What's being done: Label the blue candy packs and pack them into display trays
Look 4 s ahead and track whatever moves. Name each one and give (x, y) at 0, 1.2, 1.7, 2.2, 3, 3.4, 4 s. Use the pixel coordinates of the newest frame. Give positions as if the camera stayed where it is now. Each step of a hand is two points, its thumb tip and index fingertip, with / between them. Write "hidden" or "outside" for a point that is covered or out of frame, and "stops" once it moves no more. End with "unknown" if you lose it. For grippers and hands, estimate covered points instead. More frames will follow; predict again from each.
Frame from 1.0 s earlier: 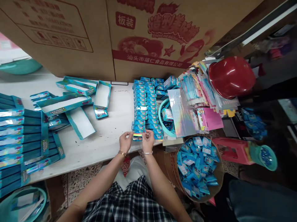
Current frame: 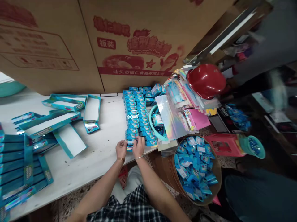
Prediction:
holographic sticker sheet: (170, 117) (170, 117) (174, 117) (173, 123) (170, 190) outside (188, 217)
left hand: (127, 140)/(126, 141) (122, 150)/(121, 152) (116, 149)/(116, 149) (158, 131)/(162, 128) (164, 187)/(169, 190) (204, 204)/(199, 190) (171, 182)/(169, 178)

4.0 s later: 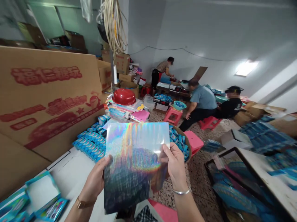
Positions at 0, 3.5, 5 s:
holographic sticker sheet: (135, 163) (177, 172) hidden
left hand: (113, 156)/(117, 157) (161, 159)/(158, 148) unknown
right hand: (165, 146)/(164, 149) (208, 185)/(208, 172) unknown

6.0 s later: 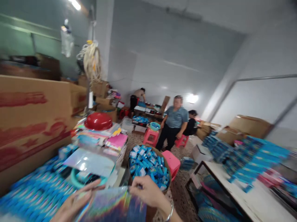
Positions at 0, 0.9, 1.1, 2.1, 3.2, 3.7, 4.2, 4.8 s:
holographic sticker sheet: (114, 207) outside outside outside hidden hidden hidden hidden
left hand: (94, 188)/(103, 181) (53, 196)/(69, 189) (47, 198)/(65, 189) outside outside outside outside outside
right hand: (132, 190)/(134, 193) (65, 212)/(53, 201) (64, 218)/(47, 205) outside (45, 219)/outside (54, 215)/(57, 219) (57, 215)/(59, 219) (62, 203)/(65, 208)

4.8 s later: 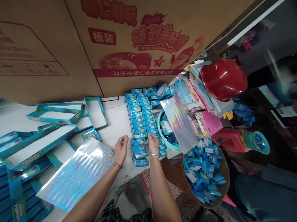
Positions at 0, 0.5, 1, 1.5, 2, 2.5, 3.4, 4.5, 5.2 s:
holographic sticker sheet: (77, 175) (77, 175) (77, 175) (77, 175) (87, 177) (94, 177) (98, 171) (95, 171) (95, 169)
holographic sticker strip: hidden (138, 137) (138, 130) (137, 131) hidden hidden hidden hidden hidden
left hand: (127, 138)/(128, 136) (134, 138)/(134, 141) (133, 130)/(133, 131) (132, 130)/(132, 132) (106, 138)/(101, 131) (94, 144)/(88, 138) (90, 146)/(91, 146) (86, 148)/(88, 148) (87, 139)/(81, 131)
right hand: (149, 132)/(148, 137) (145, 129)/(145, 131) (143, 128)/(145, 126) (142, 128)/(142, 125) (139, 138)/(138, 135) (104, 151)/(103, 143) (102, 156)/(98, 144) (97, 162)/(90, 155) (113, 153)/(114, 153)

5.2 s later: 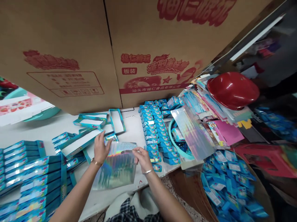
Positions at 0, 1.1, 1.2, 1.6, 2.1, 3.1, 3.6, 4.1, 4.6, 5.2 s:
holographic sticker strip: (128, 152) (148, 131) (148, 131) (150, 131) hidden hidden hidden hidden hidden hidden
holographic sticker strip: hidden hidden hidden hidden (151, 133) (148, 126) (147, 128) hidden hidden hidden
left hand: (113, 139)/(109, 132) (145, 130)/(146, 132) (145, 130)/(146, 132) (146, 132)/(145, 132) (147, 135)/(150, 133) (145, 125)/(146, 128) (144, 129)/(144, 130) (102, 141)/(101, 141) (105, 140)/(102, 148) (103, 138)/(103, 137)
right hand: (133, 150)/(133, 152) (153, 129)/(153, 131) (153, 129)/(153, 132) (154, 128)/(155, 128) (155, 127)/(155, 132) (153, 125)/(152, 122) (152, 125)/(151, 123) (129, 136)/(126, 132) (107, 145)/(104, 141) (113, 143)/(111, 144)

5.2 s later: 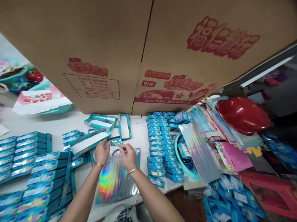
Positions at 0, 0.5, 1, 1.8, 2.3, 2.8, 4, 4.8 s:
holographic sticker sheet: (118, 176) (124, 168) (124, 168) (123, 172) (120, 178) (118, 177) (119, 165) (119, 165)
holographic sticker strip: (116, 150) (151, 138) (154, 132) hidden hidden hidden hidden hidden
holographic sticker strip: hidden hidden hidden hidden hidden hidden (151, 134) (154, 127)
left hand: (111, 142)/(110, 141) (149, 135)/(148, 140) (151, 131)/(151, 134) (126, 146)/(124, 145) (124, 147)/(125, 150) (127, 145)/(127, 149) (149, 133)/(148, 137) (151, 126)/(151, 129)
right hand: (122, 148)/(120, 149) (155, 135)/(154, 137) (159, 130)/(157, 132) (149, 139)/(147, 136) (127, 154)/(126, 145) (130, 156)/(128, 147) (154, 132)/(155, 136) (157, 127)/(158, 126)

